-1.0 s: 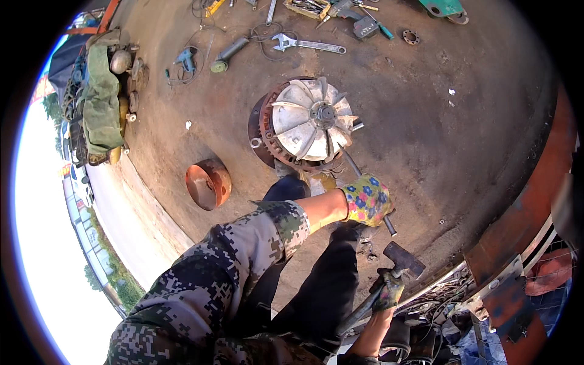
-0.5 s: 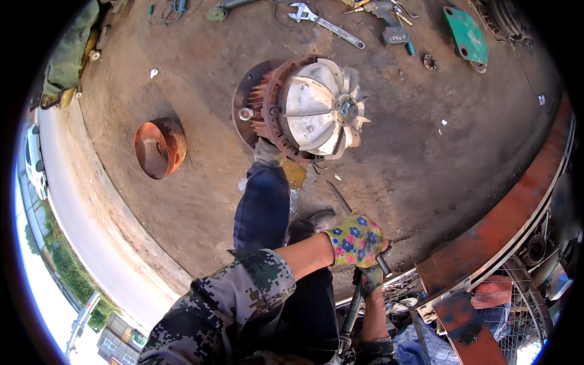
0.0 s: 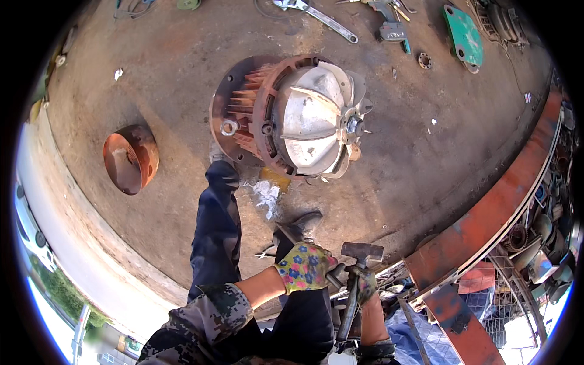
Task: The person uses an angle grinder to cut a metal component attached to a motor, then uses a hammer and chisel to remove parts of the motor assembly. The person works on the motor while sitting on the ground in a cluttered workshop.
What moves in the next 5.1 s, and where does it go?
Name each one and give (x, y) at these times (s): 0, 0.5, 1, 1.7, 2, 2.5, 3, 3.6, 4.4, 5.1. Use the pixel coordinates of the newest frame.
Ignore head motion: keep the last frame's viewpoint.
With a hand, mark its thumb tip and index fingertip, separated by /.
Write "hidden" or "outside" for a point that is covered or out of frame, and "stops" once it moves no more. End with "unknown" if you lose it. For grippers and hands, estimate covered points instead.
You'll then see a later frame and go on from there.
short sledgehammer with grey handle: (357, 276) (301, 257) (279, 243) (290, 246) (296, 245) (293, 245) (289, 241) (279, 270) (284, 257) (287, 252)
long steel chisel: (308, 255) (252, 236) (263, 237) (282, 240) (285, 241) (281, 238) (273, 236) (277, 235) (278, 234) (282, 233)
left hand: (328, 275)/(326, 269) (263, 235)/(256, 239) (285, 246)/(285, 237) (298, 243)/(293, 241) (301, 241)/(295, 240) (299, 239)/(295, 237) (296, 240)/(292, 235) (298, 236)/(295, 230) (300, 233)/(296, 229) (303, 233)/(299, 228)
right hand: (352, 267)/(348, 267) (297, 249)/(294, 252) (275, 240)/(269, 237) (290, 238)/(282, 236) (300, 239)/(285, 233) (299, 238)/(284, 232) (304, 234)/(282, 226) (287, 228)/(279, 226) (288, 229)/(280, 226) (291, 230)/(284, 223)

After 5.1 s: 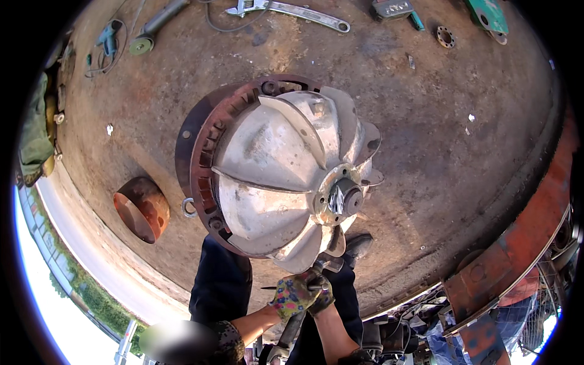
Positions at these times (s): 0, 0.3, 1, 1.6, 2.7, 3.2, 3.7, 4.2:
short sledgehammer with grey handle: (305, 301) (303, 309) (311, 301) (318, 289) (346, 280) (357, 270) (421, 182) (427, 158)
long steel chisel: (294, 288) (293, 288) (300, 284) (313, 273) (352, 252) (358, 242) (419, 164) (419, 159)
left hand: (318, 288)/(315, 280) (318, 288)/(315, 281) (322, 287)/(321, 279) (325, 275)/(322, 271) (352, 261)/(353, 248) (226, 187)/(203, 155) (243, 201)/(217, 162) (239, 201)/(214, 169)
right hand: (308, 277)/(301, 269) (310, 275)/(301, 268) (322, 275)/(307, 271) (323, 269)/(313, 268) (349, 270)/(341, 263) (349, 260)/(354, 251) (419, 182)/(424, 179) (427, 174)/(426, 171)

